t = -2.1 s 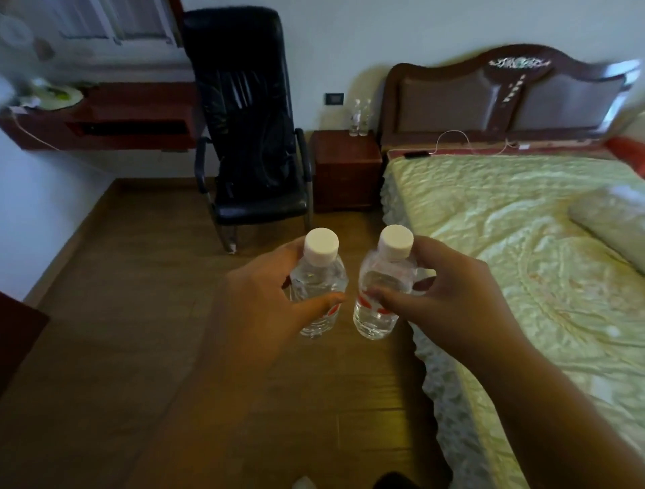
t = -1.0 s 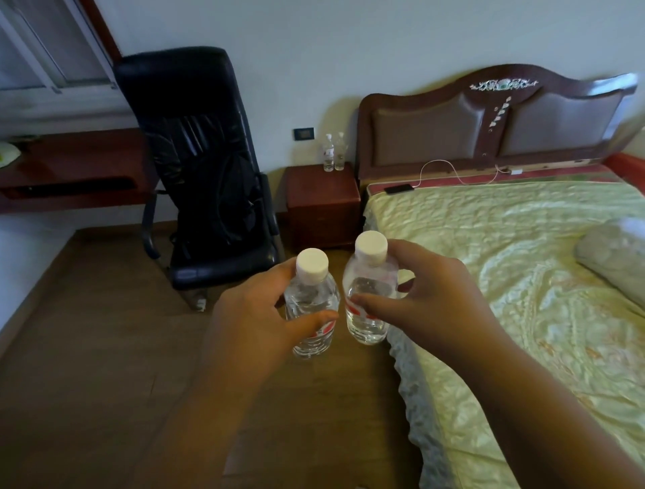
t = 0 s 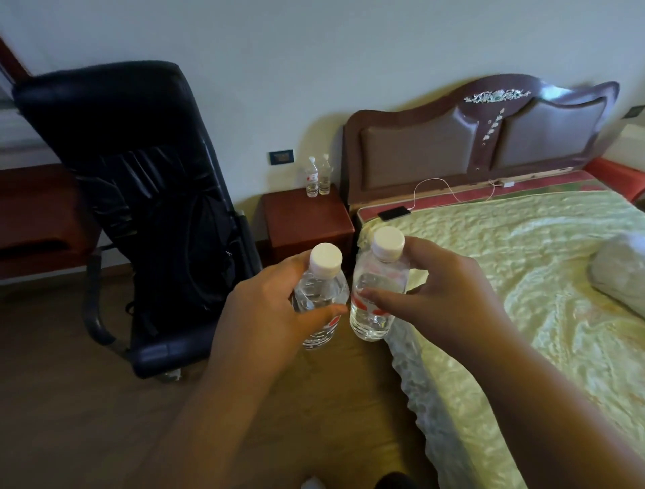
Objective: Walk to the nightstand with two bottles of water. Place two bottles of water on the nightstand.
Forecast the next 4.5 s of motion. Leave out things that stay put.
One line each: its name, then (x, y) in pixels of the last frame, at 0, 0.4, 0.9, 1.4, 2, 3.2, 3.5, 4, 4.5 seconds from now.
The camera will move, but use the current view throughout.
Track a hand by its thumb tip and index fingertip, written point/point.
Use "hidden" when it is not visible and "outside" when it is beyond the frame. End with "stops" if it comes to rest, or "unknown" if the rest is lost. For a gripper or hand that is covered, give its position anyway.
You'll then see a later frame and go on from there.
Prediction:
clear water bottle with white cap: (321, 296) (312, 233) (333, 151) (329, 130) (297, 108) (298, 154) (299, 163) (297, 172) (296, 173)
clear water bottle with white cap: (379, 285) (357, 221) (368, 142) (360, 122) (325, 103) (328, 160) (324, 171) stops
left hand: (345, 313)/(321, 248) (331, 242)/(310, 198) (349, 153)/(324, 133) (342, 132)/(323, 115) (306, 109)/(295, 97) (304, 155)/(297, 149) (304, 164)/(299, 159) (298, 174)/(294, 164) (300, 139)/(295, 137)
right hand: (366, 297)/(381, 245) (346, 229)/(356, 189) (360, 151)/(362, 123) (355, 129)/(358, 109) (321, 110)/(328, 94) (327, 159)/(328, 159) (326, 170)/(327, 170) (326, 177)/(324, 174) (315, 138)/(318, 136)

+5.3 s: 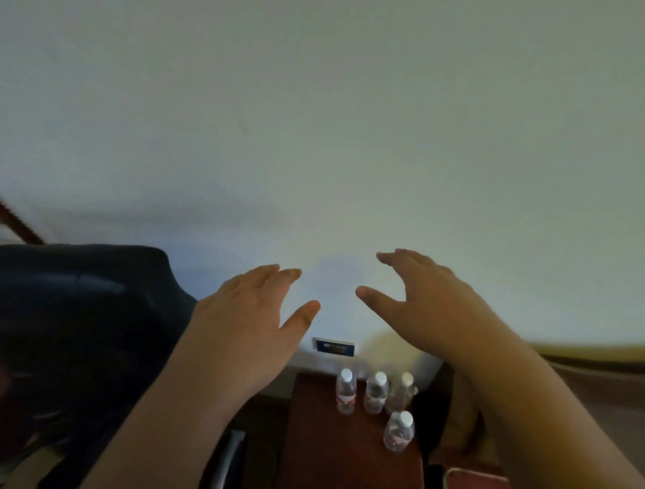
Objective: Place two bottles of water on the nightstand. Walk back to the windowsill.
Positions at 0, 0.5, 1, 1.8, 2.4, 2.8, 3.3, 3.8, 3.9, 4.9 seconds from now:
left hand: (317, 299)/(302, 258) (263, 388)/(225, 339) unknown
right hand: (360, 284)/(377, 246) (299, 356)/(300, 304) outside unknown

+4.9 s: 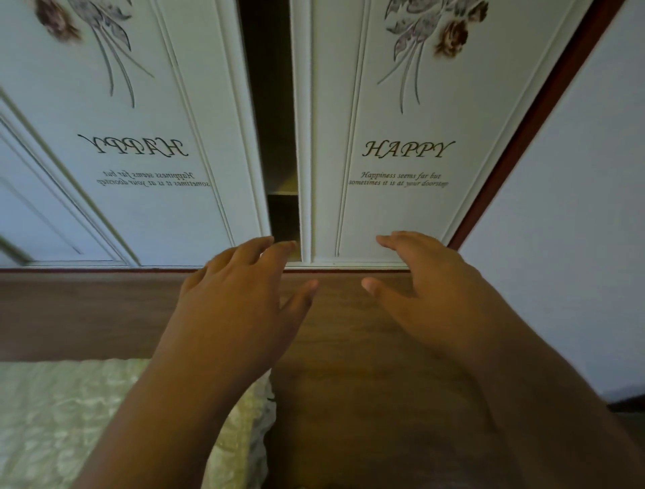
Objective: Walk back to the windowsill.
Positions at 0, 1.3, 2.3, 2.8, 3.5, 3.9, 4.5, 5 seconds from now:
left hand: (321, 280)/(299, 231) (229, 125)/(202, 119) (15, 109)/outside outside outside outside outside outside
right hand: (365, 277)/(377, 228) (247, 122)/(242, 107) (42, 107)/(25, 91) outside outside outside outside outside

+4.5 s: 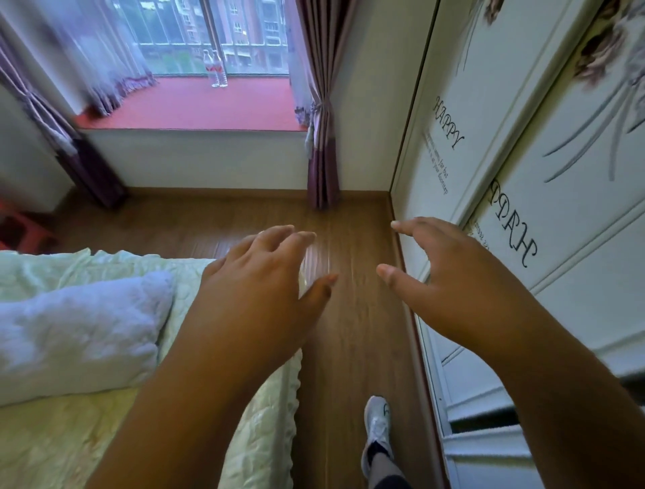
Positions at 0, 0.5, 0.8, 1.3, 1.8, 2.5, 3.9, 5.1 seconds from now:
left hand: (343, 271)/(321, 220) (368, 132)/(344, 110) (378, 102)/(355, 83) (369, 76)/(356, 64) (308, 54)/(301, 46) (284, 36)/(272, 30) (201, 18)/(188, 16) outside
right hand: (381, 264)/(392, 216) (382, 140)/(383, 111) (388, 109)/(387, 85) (388, 86)/(393, 68) (332, 63)/(340, 48) (301, 39)/(303, 27) (215, 19)/(211, 12) outside

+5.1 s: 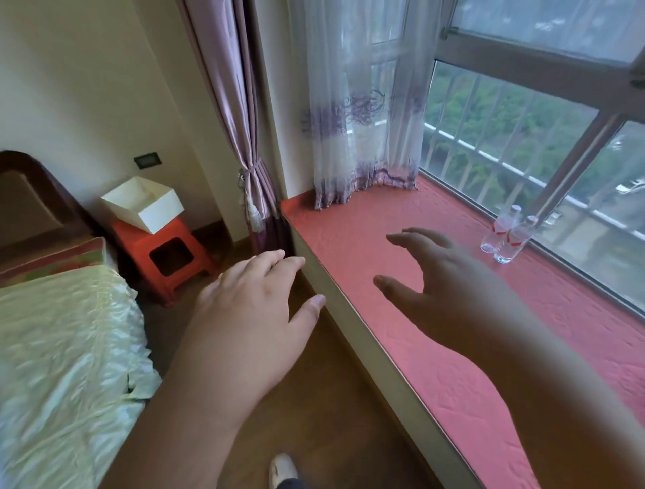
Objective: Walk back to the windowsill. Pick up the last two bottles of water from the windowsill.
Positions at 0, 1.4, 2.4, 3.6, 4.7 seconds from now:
clear water bottle with red label: (500, 231) (500, 231) (507, 226) (448, 272) (470, 236)
clear water bottle with red label: (515, 240) (515, 240) (517, 236) (465, 283) (493, 251)
left hand: (322, 288)/(306, 243) (481, 149)/(483, 135) (507, 212)/(518, 200) (454, 247)/(463, 247) (479, 216)/(495, 197)
right hand: (376, 274)/(388, 226) (515, 159)/(535, 152) (518, 218)/(537, 215) (470, 261)/(472, 256) (491, 222)/(502, 220)

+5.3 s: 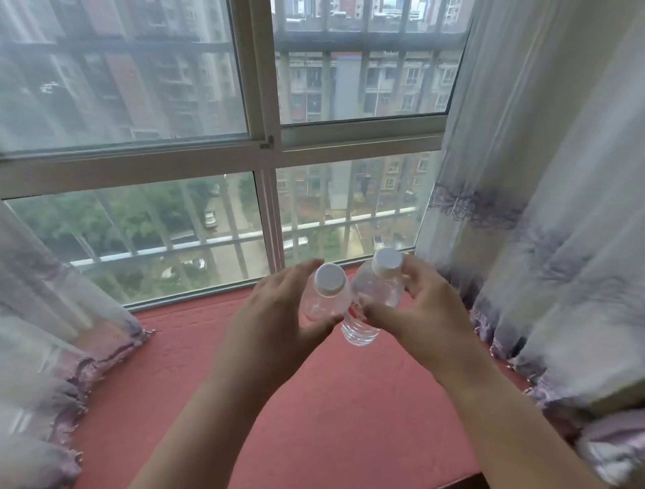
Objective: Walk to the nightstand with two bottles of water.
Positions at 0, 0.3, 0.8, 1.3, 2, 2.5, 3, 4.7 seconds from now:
clear water bottle with red label: (324, 300) (344, 336) (507, 445) outside outside outside outside hidden
clear water bottle with red label: (373, 297) (401, 353) outside outside hidden hidden outside hidden
left hand: (344, 321)/(323, 260) (364, 371)/(349, 296) outside/(534, 393) outside outside outside outside unknown
right hand: (359, 304)/(371, 272) (376, 360)/(406, 312) outside outside unknown

